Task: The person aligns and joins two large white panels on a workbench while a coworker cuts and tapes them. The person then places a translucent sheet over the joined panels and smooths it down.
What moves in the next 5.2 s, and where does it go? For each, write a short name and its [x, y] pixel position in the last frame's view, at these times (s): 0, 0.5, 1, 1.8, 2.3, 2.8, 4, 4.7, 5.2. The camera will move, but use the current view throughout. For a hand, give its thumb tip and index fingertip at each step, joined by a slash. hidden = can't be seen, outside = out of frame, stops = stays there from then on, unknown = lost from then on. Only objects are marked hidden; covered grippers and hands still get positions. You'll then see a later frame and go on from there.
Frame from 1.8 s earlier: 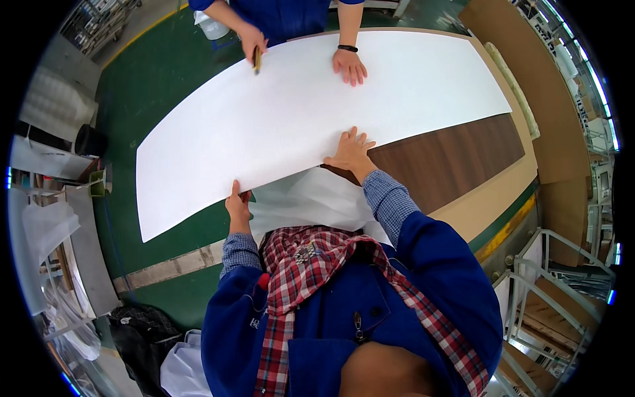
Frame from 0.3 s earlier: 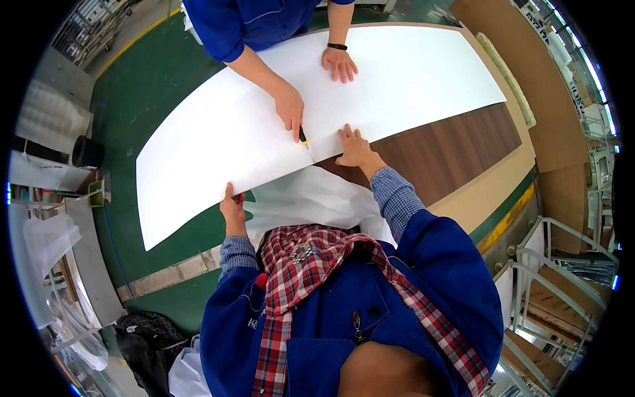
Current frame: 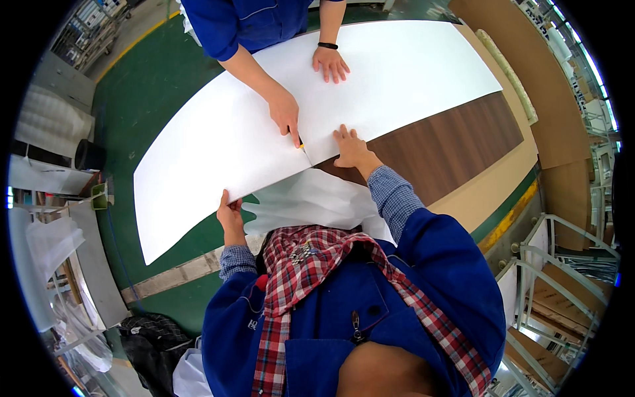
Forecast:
short white foam panel: [208, 151] [201, 152] [198, 151] [198, 142] [185, 143] [166, 137] [181, 133] [221, 131] [231, 132]
left hand: [224, 190]/[228, 191] [222, 188]/[225, 189] [224, 187]/[228, 188] [225, 181]/[220, 179] [216, 179]/[205, 176] [218, 174]/[205, 170] [215, 188]/[213, 184] [225, 188]/[226, 184] [230, 188]/[231, 185]

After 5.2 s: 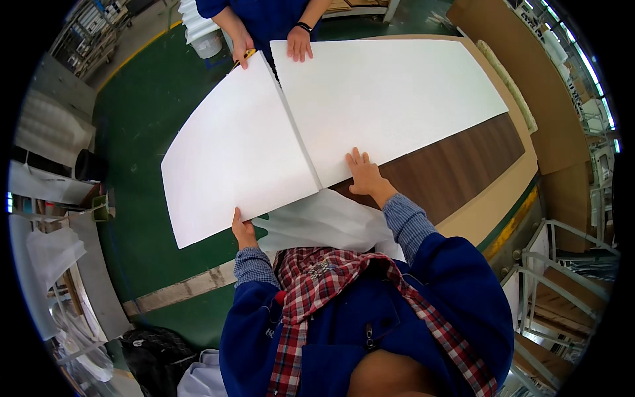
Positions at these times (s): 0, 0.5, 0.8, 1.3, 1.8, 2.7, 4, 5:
short white foam panel: [236, 151] [236, 152] [241, 148] [252, 149] [262, 143] [220, 154] [179, 54] [179, 54]
large white foam panel: [389, 101] [389, 101] [389, 101] [373, 95] [359, 94] [417, 106] [417, 106] [429, 99]
left hand: [236, 208]/[236, 205] [240, 208]/[239, 204] [244, 207]/[243, 204] [255, 208]/[257, 204] [260, 203]/[264, 200] [201, 219]/[205, 212] [356, 217]/[349, 204] [343, 183]/[340, 191]
right hand: [354, 188]/[349, 156] [355, 190]/[351, 157] [357, 190]/[351, 158] [352, 190]/[350, 157] [348, 180]/[331, 157] [362, 171]/[349, 153] [369, 197]/[359, 178] [390, 179]/[389, 172]

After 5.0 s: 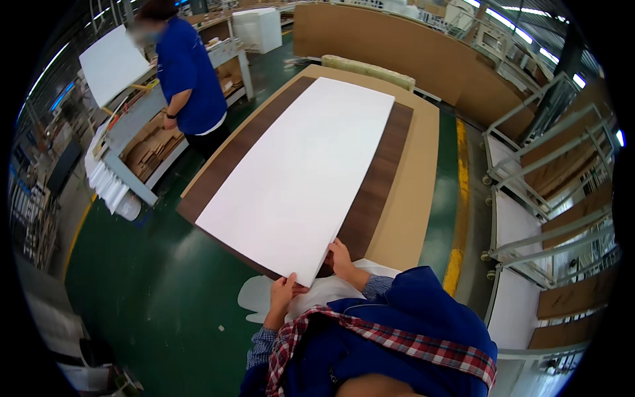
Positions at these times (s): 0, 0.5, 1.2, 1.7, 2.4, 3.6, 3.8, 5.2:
large white foam panel: [303, 171] [306, 170] [301, 164] [290, 168] [295, 165] [280, 168] [279, 170] [251, 242]
large white foam panel: hidden [349, 199] [358, 196] [364, 196] [375, 194] [388, 197] [391, 200] [335, 178]
left hand: [294, 274]/[297, 279] [314, 276]/[300, 256] [294, 254]/[285, 242] [295, 256]/[294, 257] [295, 248]/[295, 249] [279, 256]/[277, 259] [276, 259]/[275, 261] [342, 277]/[339, 258]
right hand: [327, 243]/[323, 238] [320, 251]/[321, 244] [346, 254]/[346, 246] [374, 244]/[372, 237] [406, 249]/[405, 237] [448, 272]/[445, 265] [452, 279]/[449, 273] [395, 269]/[388, 259]

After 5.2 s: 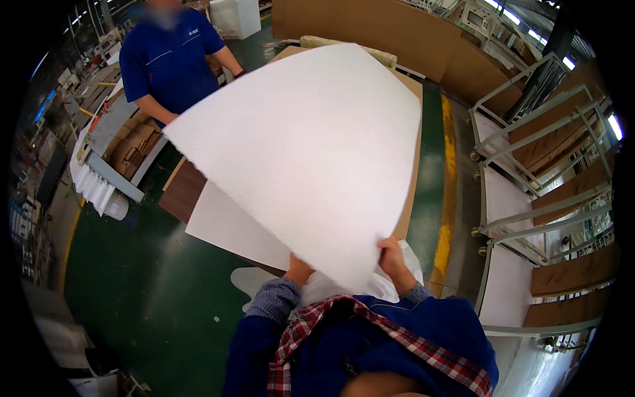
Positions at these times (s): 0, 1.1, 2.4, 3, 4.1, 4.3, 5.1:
large white foam panel: [233, 226] [342, 176] [303, 170] stops
large white foam panel: [313, 154] [274, 136] [213, 138] stops
left hand: [327, 255]/[322, 236] [320, 266]/[323, 254] [311, 282]/[311, 268] [302, 276]/[305, 271] [308, 277]/[308, 268] [309, 277]/[310, 268] [247, 225]/[233, 214]
right hand: [379, 243]/[371, 234] [295, 213]/[297, 218] [318, 227]/[322, 208] stops

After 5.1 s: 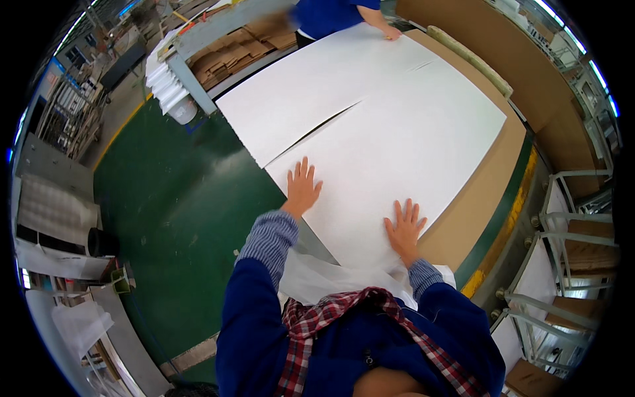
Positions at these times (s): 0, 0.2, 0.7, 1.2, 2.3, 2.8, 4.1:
left hand: [321, 184]/[312, 167] [310, 166]/[295, 151] [305, 167]/[286, 153] [302, 168]/[285, 154] [302, 168]/[284, 154] [303, 168]/[284, 153] [242, 145]/[239, 157]

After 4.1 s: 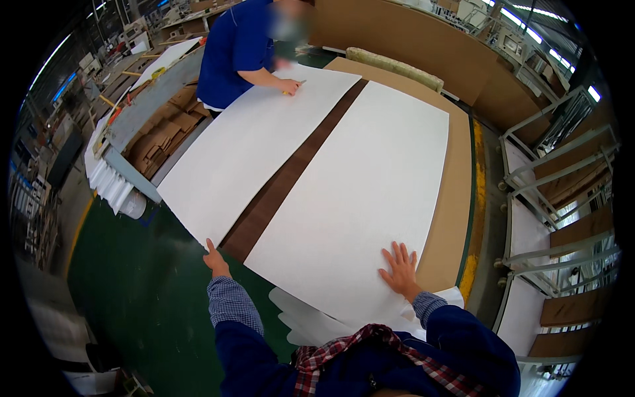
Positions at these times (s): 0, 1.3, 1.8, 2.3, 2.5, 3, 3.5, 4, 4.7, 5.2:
large white foam panel: [250, 147] [259, 138] [250, 142] [249, 140] [250, 140] [243, 143] stops
left hand: [206, 240]/[207, 251] [229, 234]/[227, 242] [228, 234]/[227, 240] [232, 231]/[231, 240] [232, 232]/[230, 240] [230, 232]/[229, 241] [231, 230]/[229, 238] [231, 229]/[229, 237] [231, 229]/[228, 237] [224, 228]/[223, 237]

